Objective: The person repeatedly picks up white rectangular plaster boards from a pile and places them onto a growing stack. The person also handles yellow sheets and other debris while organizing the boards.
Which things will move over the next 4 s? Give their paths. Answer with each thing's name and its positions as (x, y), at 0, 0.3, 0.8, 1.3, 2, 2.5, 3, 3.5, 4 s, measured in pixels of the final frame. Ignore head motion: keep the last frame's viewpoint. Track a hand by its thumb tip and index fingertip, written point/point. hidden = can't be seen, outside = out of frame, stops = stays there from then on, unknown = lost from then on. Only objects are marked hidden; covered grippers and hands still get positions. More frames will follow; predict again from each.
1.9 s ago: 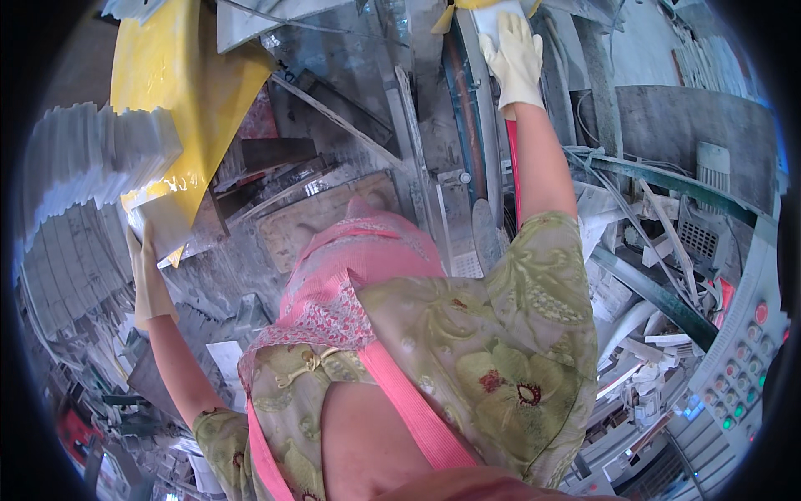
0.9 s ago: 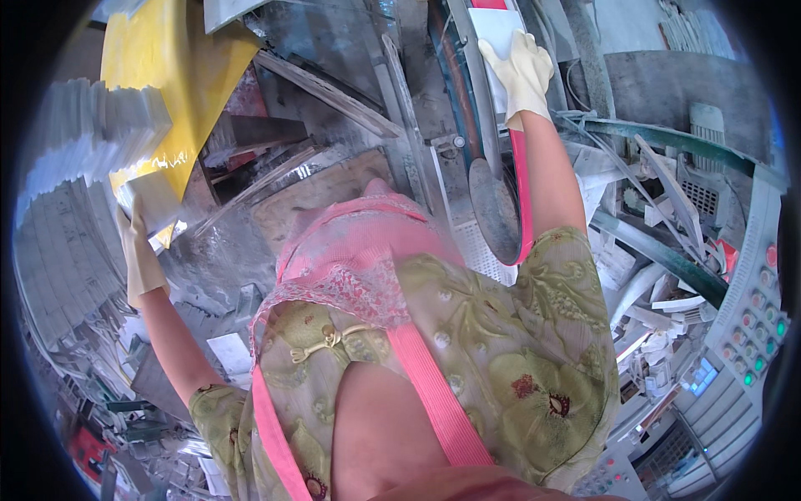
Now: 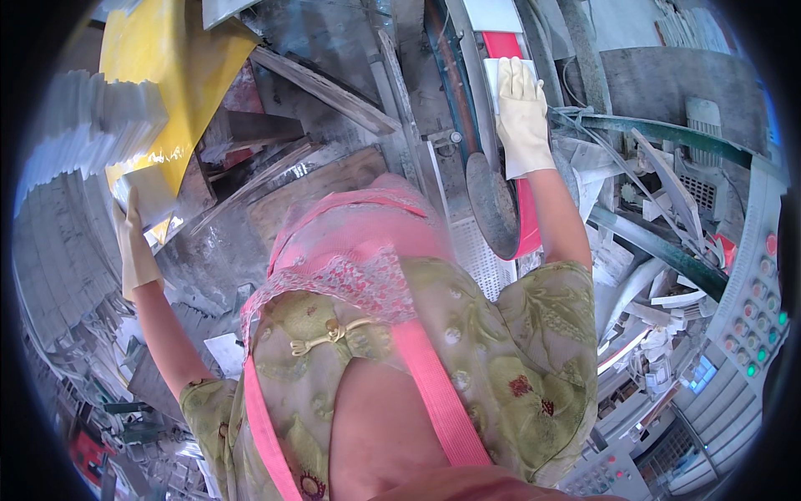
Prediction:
white square tiles, thin bunch: (508, 85) (515, 32) (485, 3) (486, 5) (375, 5) (156, 164) hidden hidden hidden
left hand: (131, 190)/(123, 186) (132, 186)/(125, 181) (132, 190)/(124, 186) (132, 193)/(126, 189) (147, 177)/(143, 182) (145, 171)/(147, 174) (144, 212)/(137, 189) (137, 214)/(138, 215) (164, 190)/(149, 214)
right hand: (507, 103)/(506, 59) (504, 39)/(517, 17) (483, 26)/outside (487, 27)/outside outside (155, 192)/(157, 166) (190, 203)/(148, 137) (191, 214)/(146, 156) (186, 211)/(146, 153)

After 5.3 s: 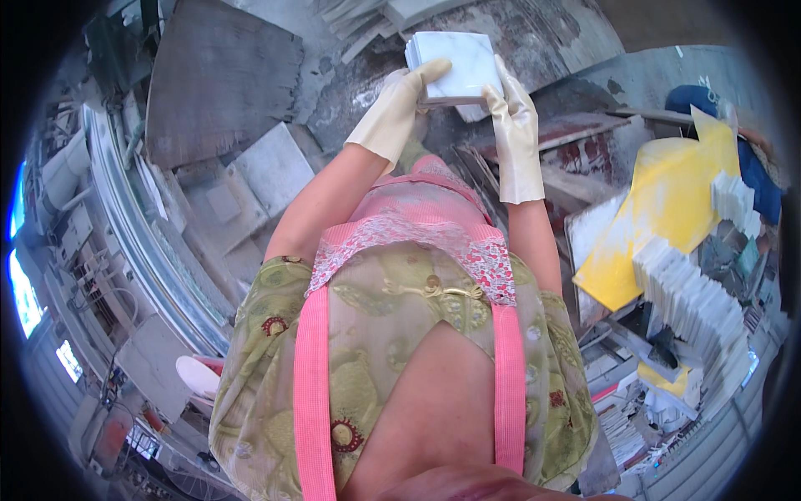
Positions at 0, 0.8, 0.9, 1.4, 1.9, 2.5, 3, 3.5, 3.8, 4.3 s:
stack of white square tiles: (452, 68) outside outside outside outside outside stops
left hand: (442, 62)/(452, 64) outside outside outside outside outside outside outside outside outside
right hand: (484, 84)/(496, 59) outside outside outside outside outside outside outside outside outside

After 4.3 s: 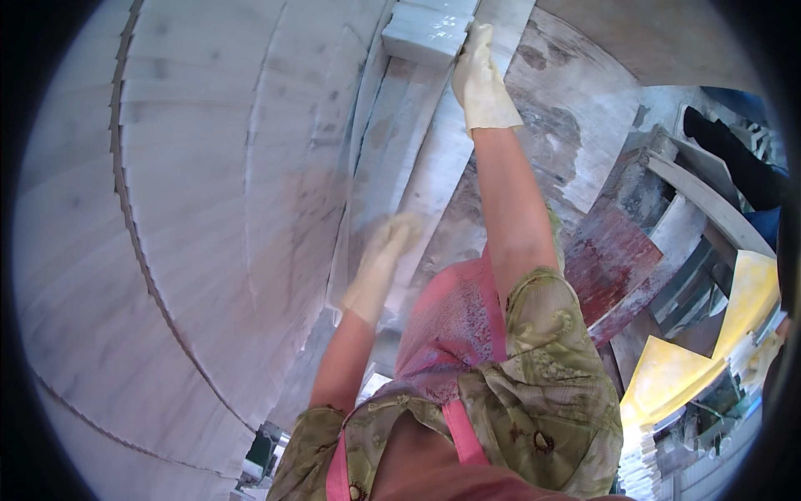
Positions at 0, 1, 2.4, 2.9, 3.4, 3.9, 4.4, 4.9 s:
left hand: (405, 225)/(410, 217) (385, 192)/(396, 186) (390, 204)/(401, 197) (380, 207)/(393, 199) (382, 204)/(397, 194) (373, 104)/(386, 95) (384, 108)/(386, 100) (383, 109)/(390, 102)
right hand: (445, 47)/(461, 32) (452, 58)/(456, 21) (442, 24)/(454, 32) (384, 43)/outside (398, 52)/outside (441, 18)/outside (410, 50)/(454, 46) (437, 47)/(471, 17)

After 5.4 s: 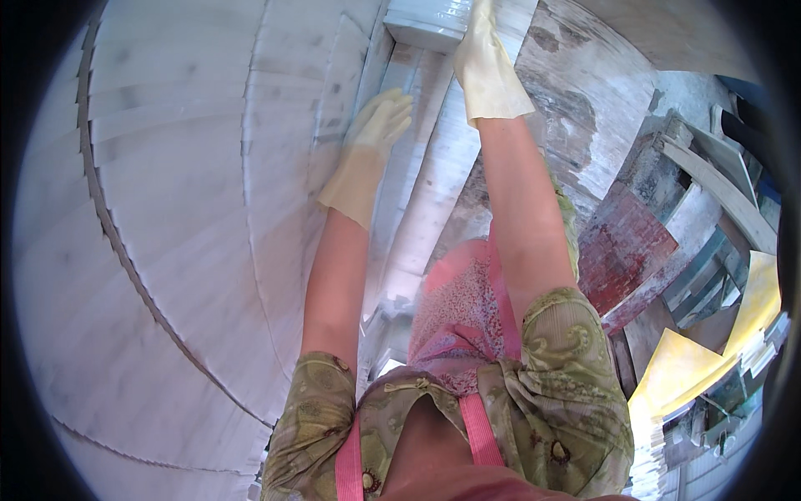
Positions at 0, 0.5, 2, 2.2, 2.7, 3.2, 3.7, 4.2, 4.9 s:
left hand: (386, 98)/(396, 92) (383, 103)/(393, 99) (387, 98)/(396, 92) (389, 99)/(394, 93) (389, 105)/(394, 96) (353, 109)/(371, 83) (383, 168)/(378, 151) (394, 402)/(411, 363) outside
right hand: (455, 13)/outside (464, 62)/(466, 21) (430, 61)/(454, 35) (415, 47)/(440, 44) (405, 48)/(406, 7) (434, 36)/(479, 19) (446, 76)/(481, 48) (405, 392)/(397, 378) (351, 441)/(380, 437)

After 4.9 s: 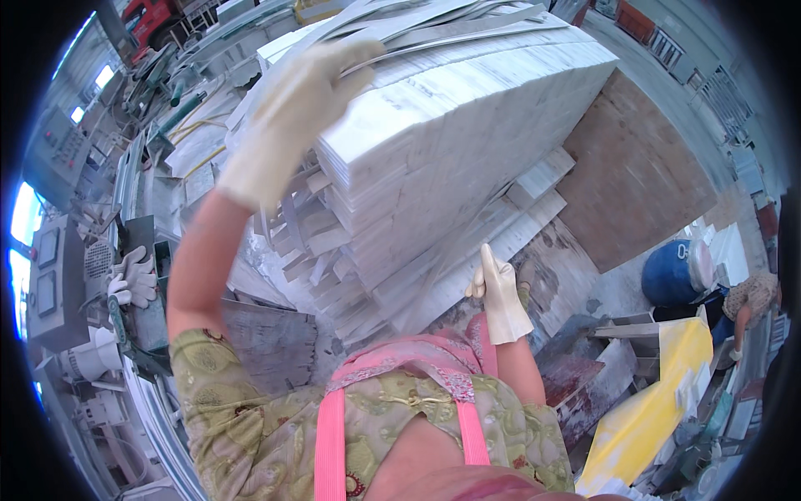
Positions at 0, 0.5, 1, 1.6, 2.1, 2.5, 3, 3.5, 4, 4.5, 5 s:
long thin white strips: (394, 28) (394, 28) (382, 26) (354, 42) (338, 47) (246, 38) (472, 136) (553, 271) (520, 251) (498, 256) (498, 257)
left hand: (375, 86)/(374, 61) (350, 56)/(339, 38) (328, 33)/(327, 27) (341, 79)/(306, 54) (335, 37)/(322, 29) (332, 3)/outside (307, 293)/(286, 224) (463, 325)/(468, 291) (443, 322)/(434, 301) (405, 336)/(401, 318) (397, 341)/(389, 325)
right hand: (484, 245)/(480, 278) (507, 268)/(495, 290) (508, 270)/(494, 289) (502, 271)/(488, 287) (499, 276)/(486, 291) (511, 176)/(483, 175) (594, 62)/(560, 28) (653, 199)/(649, 191) (553, 220)/(550, 216) (521, 241)/(511, 240) (542, 231)/(535, 230)

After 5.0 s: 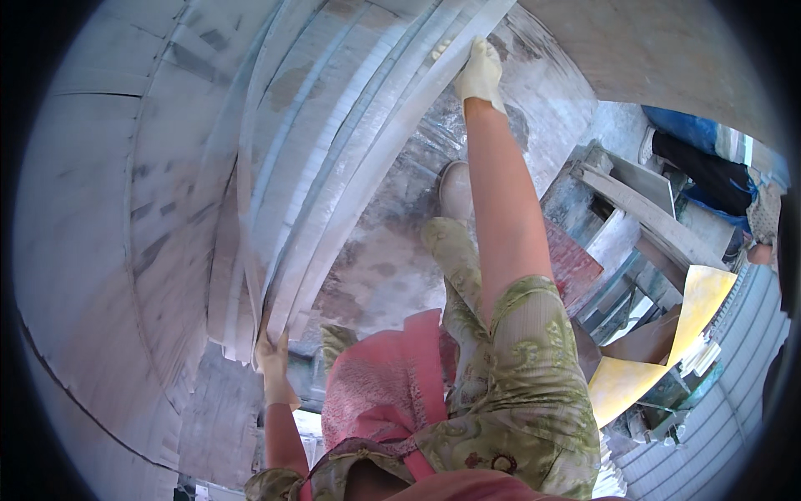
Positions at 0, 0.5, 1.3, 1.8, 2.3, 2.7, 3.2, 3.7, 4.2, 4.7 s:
long thin white strips: (376, 150) (378, 148) (366, 152) (326, 233) (298, 284) stops
left hand: (287, 333)/(267, 312) (287, 321)/(263, 309) (280, 328)/(262, 316) (288, 317)/(264, 306) (274, 342)/(259, 328) (282, 325)/(258, 313) (297, 357)/(288, 343) (286, 317)/(298, 313) (288, 310)/(297, 304) (273, 311)/(288, 304)
right hand: (481, 37)/(463, 35) (465, 28)/(471, 35) (390, 75)/(413, 44) (378, 128)/(380, 92) (310, 279)/(299, 248) (317, 297)/(323, 291) (312, 290)/(313, 300) (304, 328)/(308, 292) (302, 320)/(307, 285) (292, 302)/(304, 296)

